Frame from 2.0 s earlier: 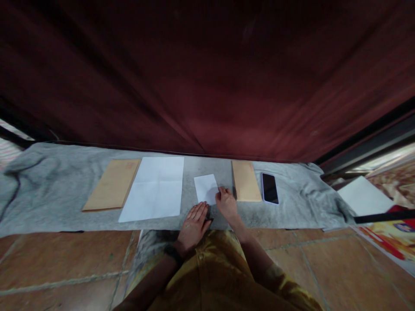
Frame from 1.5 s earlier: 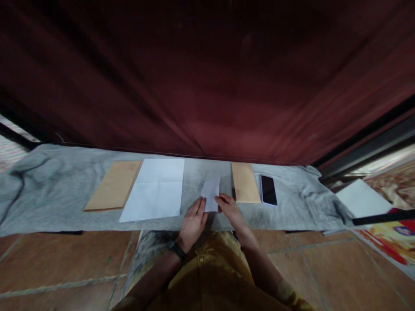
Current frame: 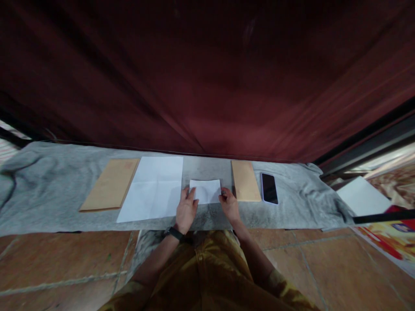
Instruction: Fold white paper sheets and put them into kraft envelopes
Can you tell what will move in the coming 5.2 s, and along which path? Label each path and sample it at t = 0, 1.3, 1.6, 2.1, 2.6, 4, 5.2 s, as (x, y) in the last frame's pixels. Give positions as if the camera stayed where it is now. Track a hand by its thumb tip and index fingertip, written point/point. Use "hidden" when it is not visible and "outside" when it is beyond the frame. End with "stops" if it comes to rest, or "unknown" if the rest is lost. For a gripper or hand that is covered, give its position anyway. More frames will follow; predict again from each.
left hand: (196, 200)/(196, 188) (198, 216)/(204, 205) (198, 216)/(203, 204) (201, 215)/(199, 204) (200, 212)/(196, 201) (211, 195)/(210, 184) (220, 204)/(223, 195)
right hand: (221, 197)/(221, 190) (204, 209)/(199, 200) (203, 214)/(201, 203) (211, 213)/(210, 201) (213, 212)/(212, 201) (213, 212)/(212, 201) (214, 215)/(211, 206)

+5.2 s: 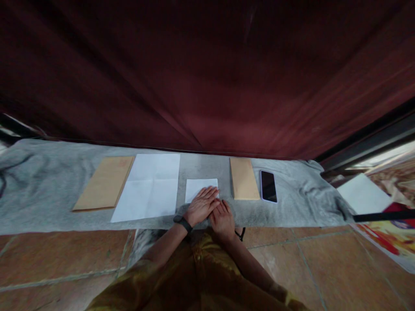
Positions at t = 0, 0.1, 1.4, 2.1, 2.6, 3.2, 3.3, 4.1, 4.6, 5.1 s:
small folded white paper: (199, 187) (199, 187) (202, 190) (202, 190) (203, 190) (204, 189) (204, 189) (205, 193) (209, 191) (208, 191)
left hand: (218, 203)/(220, 193) (217, 205)/(220, 194) (200, 218)/(190, 203) (195, 216)/(188, 204) (200, 208)/(197, 193) (197, 202)/(194, 189) (197, 200)/(194, 187) (196, 203)/(195, 187) (201, 204)/(198, 191) (189, 203)/(189, 188)
right hand: (211, 214)/(208, 205) (212, 214)/(208, 205) (210, 204)/(209, 193) (204, 214)/(201, 203) (207, 213)/(204, 203) (206, 213)/(203, 202) (207, 213)/(204, 202) (220, 194)/(220, 188) (222, 189)/(220, 192) (214, 199)/(215, 187)

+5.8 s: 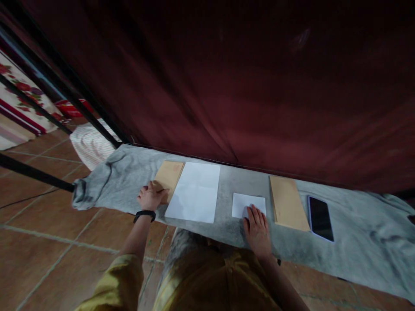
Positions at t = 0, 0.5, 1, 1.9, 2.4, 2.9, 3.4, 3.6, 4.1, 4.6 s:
kraft envelope: (166, 180) hidden hidden (197, 205) (196, 206) (196, 205) (197, 205) (197, 205) (198, 201) (198, 201)
right hand: (246, 221)/(247, 209) (246, 221)/(247, 209) (246, 221)/(247, 209) (248, 220)/(247, 208) (248, 220)/(247, 208) (227, 216)/(221, 210) (225, 211)/(220, 207) stops

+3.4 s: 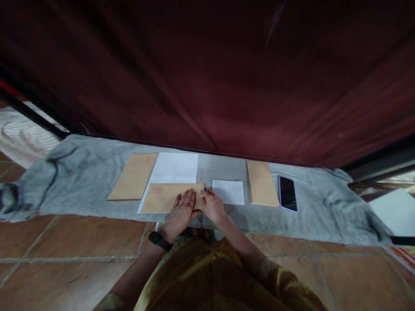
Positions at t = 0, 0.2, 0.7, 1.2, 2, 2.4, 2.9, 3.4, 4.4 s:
left hand: (197, 211)/(196, 194) (197, 209)/(195, 192) (195, 208)/(190, 191) (195, 206)/(189, 188) (194, 210)/(195, 181) (194, 210)/(196, 180) (193, 209)/(197, 181) (192, 207)/(195, 179) (191, 211)/(197, 182)
right hand: (204, 199)/(199, 196) (206, 197)/(200, 193) (205, 196)/(201, 196) (204, 196)/(200, 196) (201, 199)/(201, 199) (200, 192)/(196, 190) (196, 188)/(191, 190) unknown

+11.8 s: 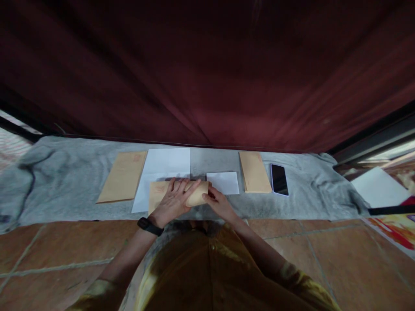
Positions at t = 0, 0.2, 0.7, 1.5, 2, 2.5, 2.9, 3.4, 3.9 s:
small folded white paper: (223, 182) (223, 182) (223, 182) (221, 183) (225, 183) (221, 191) (219, 192) (216, 188) (212, 190)
left hand: (188, 203)/(199, 181) (189, 204)/(200, 181) (188, 204)/(198, 180) (183, 203)/(189, 178) stops
right hand: (204, 195)/(202, 192) (203, 192)/(201, 186) (223, 186)/(221, 180) (230, 188)/(236, 180) (236, 188)/(237, 185) (232, 191)/(230, 188) (231, 189)/(227, 188) (232, 188)/(226, 186) (226, 189)/(224, 193)

